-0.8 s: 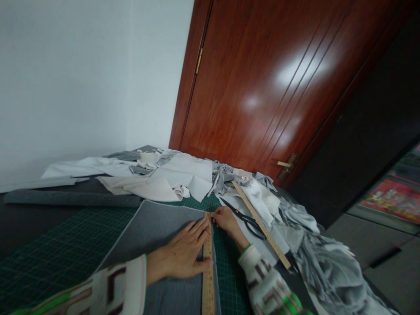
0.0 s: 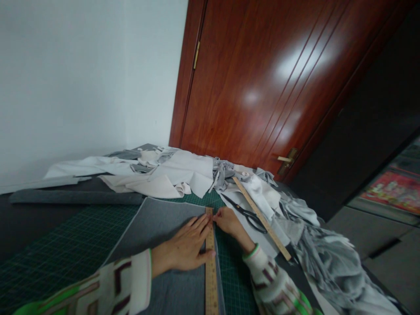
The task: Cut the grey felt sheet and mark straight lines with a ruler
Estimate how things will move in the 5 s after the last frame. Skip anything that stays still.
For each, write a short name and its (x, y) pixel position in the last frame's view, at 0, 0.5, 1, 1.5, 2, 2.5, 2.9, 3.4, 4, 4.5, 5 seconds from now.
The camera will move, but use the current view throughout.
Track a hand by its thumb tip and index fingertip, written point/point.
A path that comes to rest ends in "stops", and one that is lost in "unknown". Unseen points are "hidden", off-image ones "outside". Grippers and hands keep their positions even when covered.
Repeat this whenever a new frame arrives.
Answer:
right hand: (211, 215)/(215, 221) (217, 228)/(215, 231) (219, 228)/(216, 232) (219, 239)/(216, 244) (220, 242)/(217, 248) (221, 255)/(218, 264) (226, 286)/(220, 294) (221, 253)/(225, 257) (231, 256)/(222, 258) (224, 261)/(219, 261) (220, 247)/(219, 249)

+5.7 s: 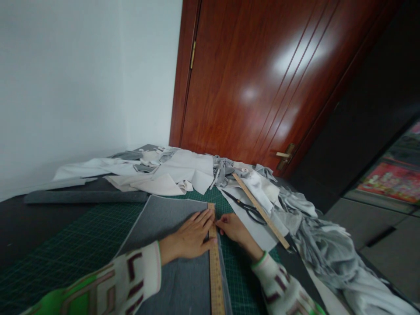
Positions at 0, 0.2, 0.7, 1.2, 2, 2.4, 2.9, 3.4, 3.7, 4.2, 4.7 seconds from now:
short wooden ruler: (215, 258) (214, 259) (215, 260) (215, 261) (214, 261) (214, 263) (214, 273) (218, 282) (219, 287) stops
pink tailor's chalk: (217, 224) (217, 225) (218, 238) (221, 257) hidden hidden hidden (231, 311) (237, 307) (230, 292) (227, 288)
left hand: (218, 241)/(215, 217) (218, 241)/(215, 217) (217, 240)/(214, 218) (216, 239)/(215, 217) (217, 239)/(215, 217) (216, 239)/(215, 217) (215, 240)/(215, 223) outside/(220, 274) outside/(221, 280) stops
right hand: (216, 222)/(219, 230) (218, 225)/(219, 233) (221, 239)/(223, 249) (225, 259)/(227, 271) (230, 295)/(225, 302) (232, 311)/(226, 314) (233, 314)/outside (232, 308)/outside (235, 300)/outside (232, 286)/(234, 307) (231, 284)/(229, 299)

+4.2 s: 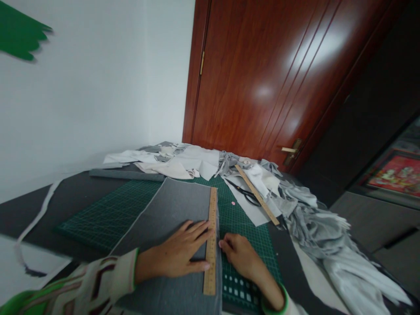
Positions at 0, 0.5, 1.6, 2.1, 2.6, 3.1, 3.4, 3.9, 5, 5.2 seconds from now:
pink tailor's chalk: (220, 243) (219, 242) hidden hidden hidden hidden hidden hidden hidden (231, 298)
right hand: (222, 240)/(222, 253) (221, 239)/(220, 250) (222, 270)/(220, 282) (225, 278)/(222, 289) (230, 314)/outside (222, 274)/(219, 286) (223, 277)/(221, 291) (226, 308)/outside outside (235, 284)/(246, 307)

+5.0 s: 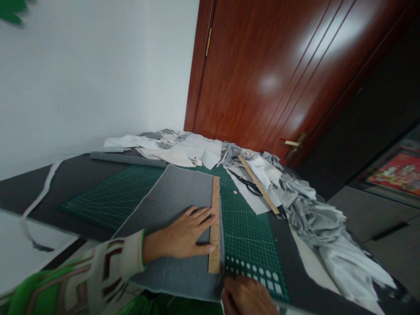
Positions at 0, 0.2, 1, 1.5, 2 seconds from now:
short wooden ruler: (215, 223) (215, 222) (200, 207) (197, 208) (156, 172)
pink tailor's chalk: hidden (233, 276) (232, 225) (228, 228) (235, 229)
left hand: (214, 252)/(218, 218) (213, 257)/(221, 224) (179, 250)/(194, 230) (184, 223)/(186, 215) (150, 189)/(146, 197)
right hand: (230, 293)/(226, 300) (238, 264)/(247, 284) (231, 223)/(236, 235) (228, 226)/(234, 238) (234, 226)/(240, 238)

